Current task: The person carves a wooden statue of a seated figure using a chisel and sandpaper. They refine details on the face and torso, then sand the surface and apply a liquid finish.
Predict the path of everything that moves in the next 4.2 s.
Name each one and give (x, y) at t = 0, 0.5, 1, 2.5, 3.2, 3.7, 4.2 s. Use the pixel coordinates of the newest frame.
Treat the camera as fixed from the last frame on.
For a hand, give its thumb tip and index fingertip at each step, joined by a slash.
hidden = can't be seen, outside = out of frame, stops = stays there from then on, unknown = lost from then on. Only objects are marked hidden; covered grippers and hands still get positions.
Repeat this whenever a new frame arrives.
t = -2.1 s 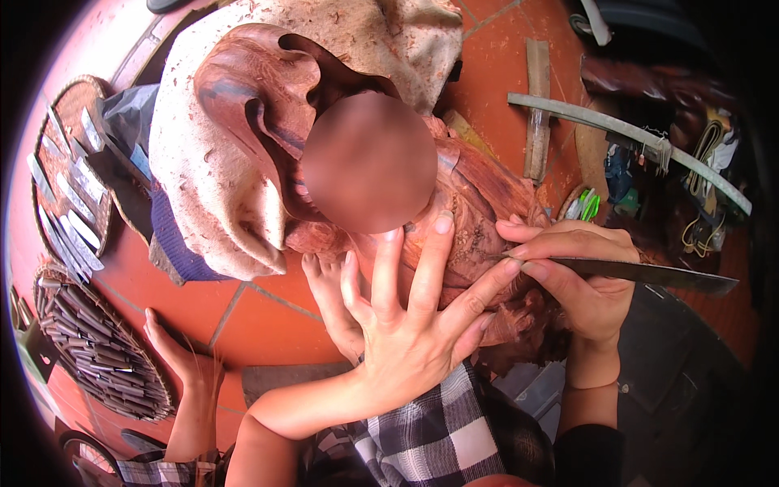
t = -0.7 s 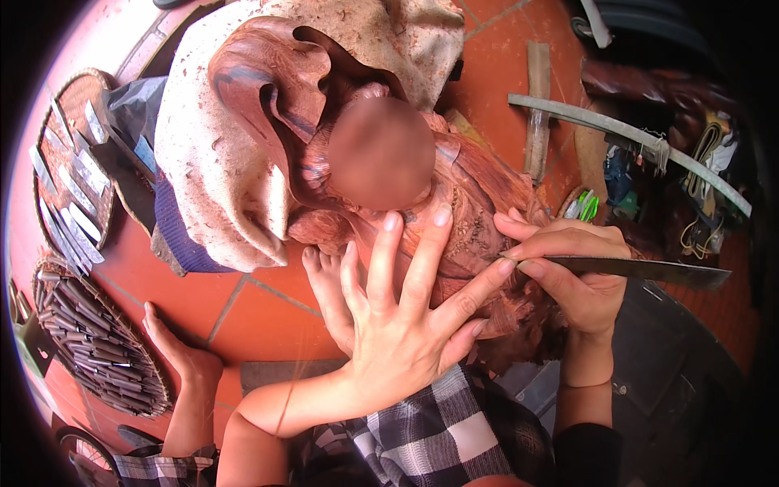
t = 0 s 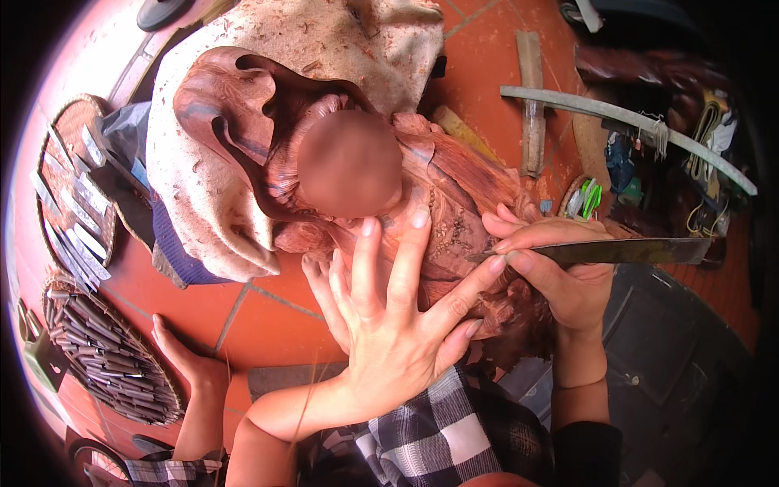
wide flat steel carving blade: (602, 252) (603, 248) (604, 242) (622, 253) (67, 330) (102, 153) (118, 129)
left hand: (451, 315)/(480, 271) (463, 320)/(484, 267) (470, 311)/(490, 259) (464, 306)/(485, 258) (109, 355)/(112, 327) (103, 143)/(105, 153) (90, 211)/(94, 208)
right hand: (511, 250)/(505, 238) (509, 243)/(501, 234) (514, 237)/(503, 230) (511, 257)/(505, 241) (341, 474)/(326, 426) (367, 420)/(352, 396) (390, 405)/(379, 383)

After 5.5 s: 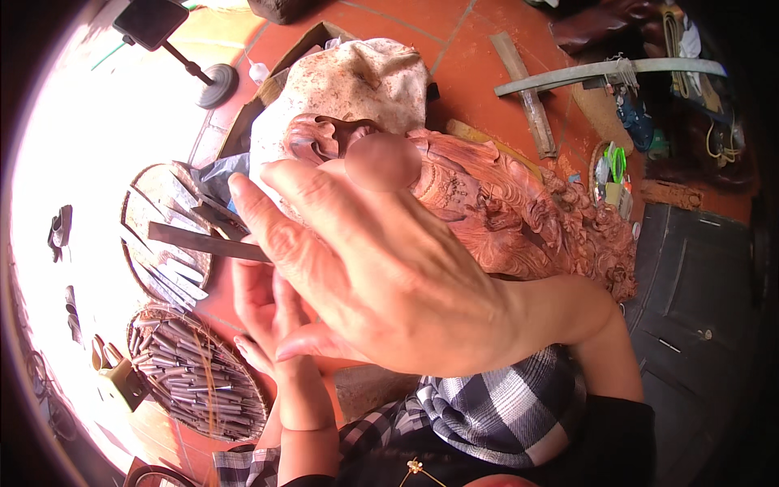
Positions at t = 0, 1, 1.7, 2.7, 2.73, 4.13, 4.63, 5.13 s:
pointed flat steel chisel: (213, 243) hidden (449, 233) (448, 226) (453, 227) (440, 221) (440, 220) hidden
left hand: (198, 271)/(197, 257) (461, 255)/(414, 224) (459, 240)/(431, 225) (457, 233)/(432, 224) (458, 235)/(433, 224) (456, 229)/(427, 221) (444, 236)/(421, 226) (459, 285)/(438, 262)
right hand: (288, 312)/(276, 216) (347, 294)/(370, 295) (360, 302)/(356, 284) (351, 300)/(359, 286) (352, 299)/(358, 286) (362, 309)/(351, 289) (342, 300)/(337, 285) (339, 362)/(348, 331)

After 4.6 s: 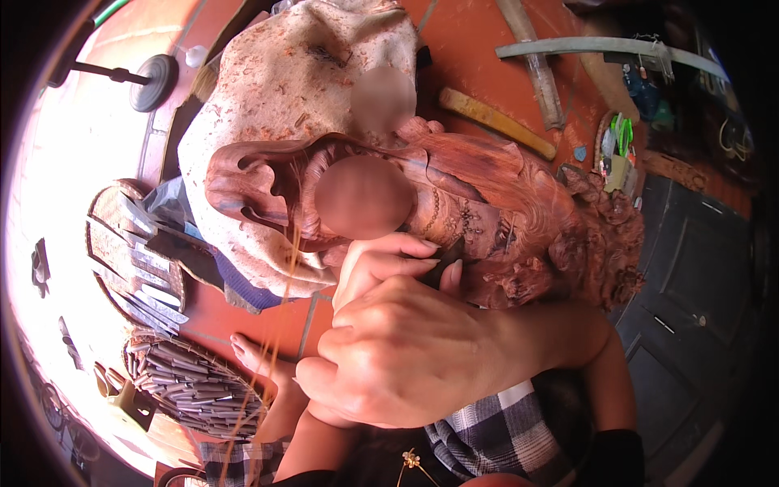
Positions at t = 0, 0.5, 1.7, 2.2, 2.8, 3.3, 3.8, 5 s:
pointed flat steel chisel: (446, 261) hidden (633, 141) (547, 154) (534, 146) (532, 123) (564, 105) (484, 100)
left hand: (449, 266)/(421, 265) (467, 344)/(444, 325) (408, 337)/(406, 315) (406, 320)/(406, 300) (404, 319)/(400, 300) (404, 318)/(398, 300) (397, 309)/(381, 284) (394, 308)/(368, 283)
right hand: (330, 381)/(323, 362) (338, 430)/(343, 396) (607, 176)/(583, 153) (497, 219)/(492, 208) (484, 212)/(480, 205) (488, 188)/(482, 179) (524, 157)/(520, 136) (459, 188)/(456, 172)

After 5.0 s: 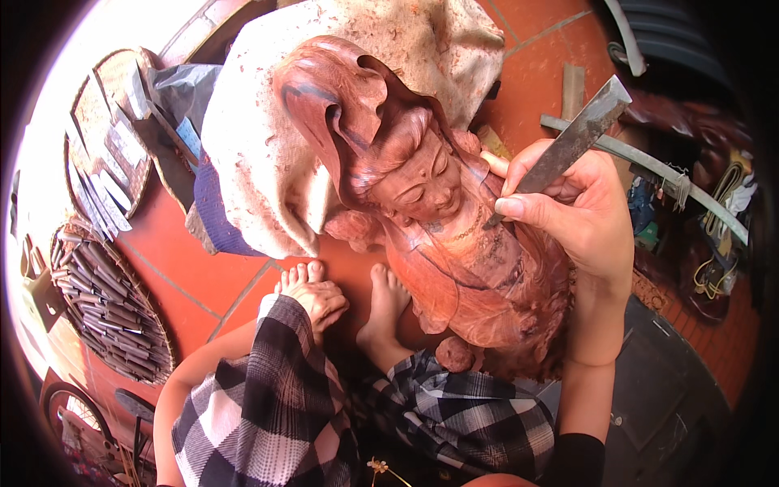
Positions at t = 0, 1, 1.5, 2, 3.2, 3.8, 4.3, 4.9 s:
pointed flat steel chisel: (564, 149) (565, 144) (564, 144) (565, 148) (643, 196) (616, 184) (603, 180) (622, 262)
left hand: (338, 305)/(323, 270) (336, 302)/(320, 266) (334, 304)/(323, 269) (334, 303)/(329, 283) (336, 306)/(324, 270) (330, 312)/(330, 302) stops
right hand: (503, 211)/(507, 196) (507, 205)/(513, 187) (507, 203)/(508, 186) (504, 204)/(507, 188) (598, 212)/(605, 193) (567, 212)/(574, 195) (564, 209)/(567, 195) (540, 243)/(555, 252)

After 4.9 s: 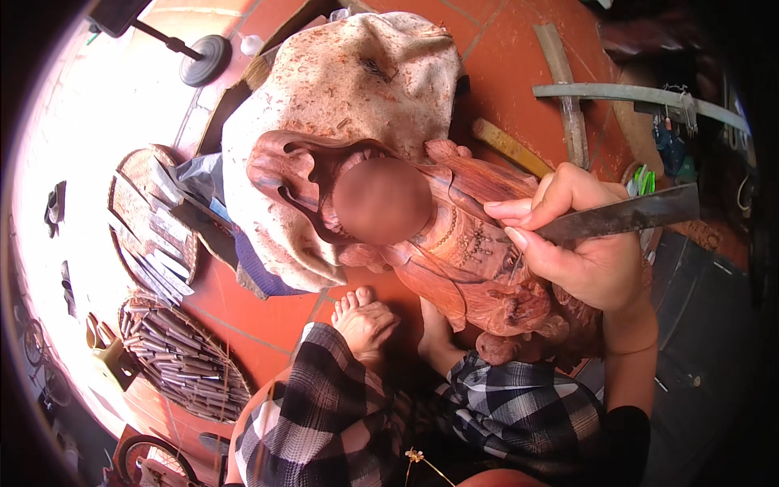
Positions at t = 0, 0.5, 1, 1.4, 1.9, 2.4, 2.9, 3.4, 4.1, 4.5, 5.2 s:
pointed flat steel chisel: (609, 219) (587, 221) (579, 214) (567, 233) (616, 243) (320, 399) (181, 245) hidden hidden hidden hidden
small blue sandpaper piece: hidden hidden hidden hidden hidden hidden hidden hidden (598, 200) (585, 196) (525, 449)
left hand: (385, 332)/(383, 320) (391, 328)/(389, 316) (389, 330)/(387, 317) (390, 329)/(386, 316) (389, 311)/(381, 302) (295, 420)/(293, 391) (174, 238)/(175, 240) (182, 240)/(179, 239) (309, 315)/(305, 313) (318, 344)/(311, 340) (487, 417)/(511, 410)
right hand: (516, 227)/(528, 232) (500, 228)/(515, 235) (496, 225)/(510, 235) (496, 238)/(501, 226) (532, 255)/(546, 242) (372, 421)/(376, 403) (464, 374)/(456, 352) (647, 253)/(648, 235) (632, 221)/(633, 216) (597, 197)/(594, 188) (571, 353)/(576, 357)

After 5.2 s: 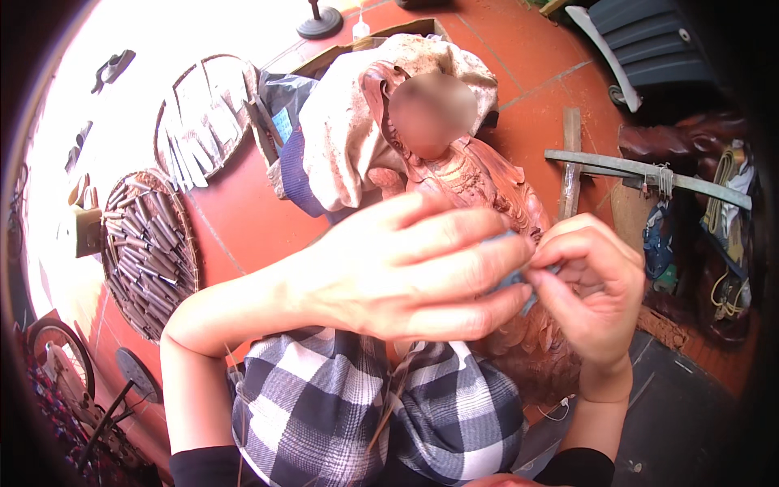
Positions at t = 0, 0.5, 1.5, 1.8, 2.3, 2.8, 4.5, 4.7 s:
small blue sandpaper piece: (509, 262) (448, 193) (468, 204) (482, 204) (480, 195) (468, 202) (440, 202) (440, 184)
left hand: (461, 302)/(489, 270) (421, 225)/(452, 189) (424, 239)/(469, 205) (434, 244)/(482, 204) (446, 230)/(475, 192) (433, 232)/(479, 197) (402, 211)/(440, 172) (407, 216)/(455, 178)
right hand: (540, 266)/(544, 257) (522, 269)/(524, 258) (511, 273)/(516, 264) (510, 271)/(514, 262) (506, 268)/(510, 261) (503, 268)/(508, 260) (494, 276)/(499, 265) (494, 276)/(499, 267)

